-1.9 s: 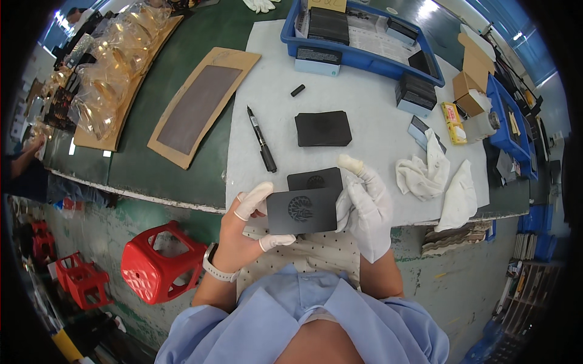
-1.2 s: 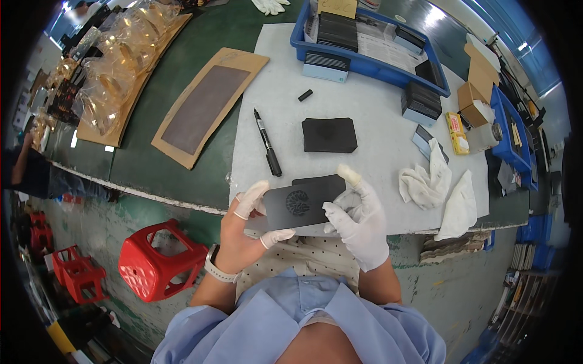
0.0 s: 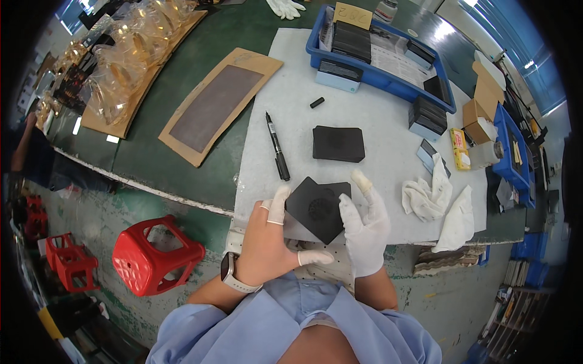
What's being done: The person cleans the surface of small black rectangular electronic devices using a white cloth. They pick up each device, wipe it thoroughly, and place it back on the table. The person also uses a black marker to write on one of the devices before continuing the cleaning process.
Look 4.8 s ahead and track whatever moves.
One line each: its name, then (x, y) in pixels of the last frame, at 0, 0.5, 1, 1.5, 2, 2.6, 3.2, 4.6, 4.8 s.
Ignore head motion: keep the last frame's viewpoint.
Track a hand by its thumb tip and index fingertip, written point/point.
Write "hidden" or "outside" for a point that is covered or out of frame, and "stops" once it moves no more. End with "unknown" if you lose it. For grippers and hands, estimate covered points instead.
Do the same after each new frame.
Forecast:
black card with round emblem: (316, 210) (328, 251) (330, 257) (316, 236) (318, 245) (314, 240) (315, 238) (314, 210) (328, 217)
left hand: (324, 257)/(288, 186) (326, 286)/(323, 217) (326, 288)/(321, 211) (320, 259)/(309, 205) (316, 268)/(318, 218) (316, 263)/(315, 212) (317, 260)/(313, 208) (313, 239)/(303, 208) (320, 252)/(314, 237)
right hand: (339, 201)/(355, 172) (329, 212)/(334, 175) (335, 216)/(333, 186) (353, 203)/(355, 174) (339, 203)/(336, 184) (349, 196)/(344, 181) (335, 211)/(336, 185) (332, 221)/(350, 181) (350, 202)/(359, 170)

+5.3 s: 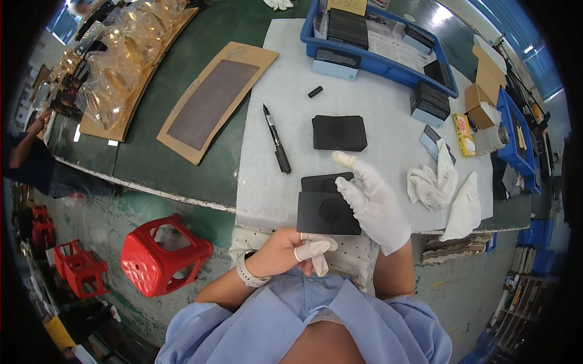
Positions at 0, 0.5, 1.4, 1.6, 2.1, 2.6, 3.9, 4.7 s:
black card with round emblem: (328, 213) (323, 214) (317, 204) (315, 205) (321, 200) (338, 190) (331, 193) (331, 193)
small white wiping cloth: hidden (365, 200) (347, 225) (355, 214) (361, 205) (368, 208) hidden (381, 139)
left hand: (322, 243)/(333, 249) (317, 232)/(329, 249) (313, 223)/(328, 238) (311, 222)/(328, 238) (318, 230)/(330, 237) (308, 237)/(319, 233) (320, 165)/(319, 112) (320, 163)/(321, 114)
right hand: (339, 185)/(338, 157) (367, 168)/(359, 152) (352, 198)/(358, 165) (361, 193)/(362, 166) (345, 200)/(357, 167) (364, 192)/(373, 162) (380, 110)/(384, 97) (381, 118)/(384, 107)

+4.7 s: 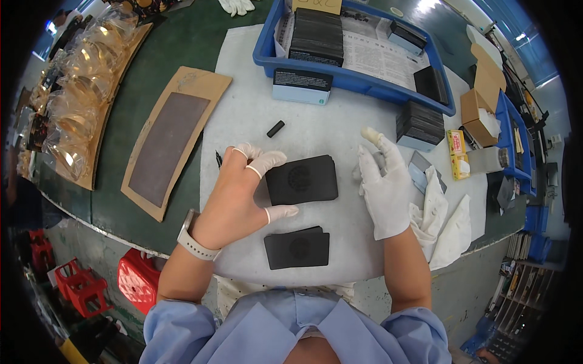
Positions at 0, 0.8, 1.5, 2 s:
black card with round emblem: (302, 179) (302, 178) (317, 206) (319, 206)
left hand: (287, 213)/(283, 159) (292, 216)/(285, 159) (294, 229)/(294, 173) (274, 186)/(275, 155)
right hand: (359, 153)/(363, 135) (358, 157)/(360, 139) (340, 176)/(344, 148) (343, 178)/(347, 150)

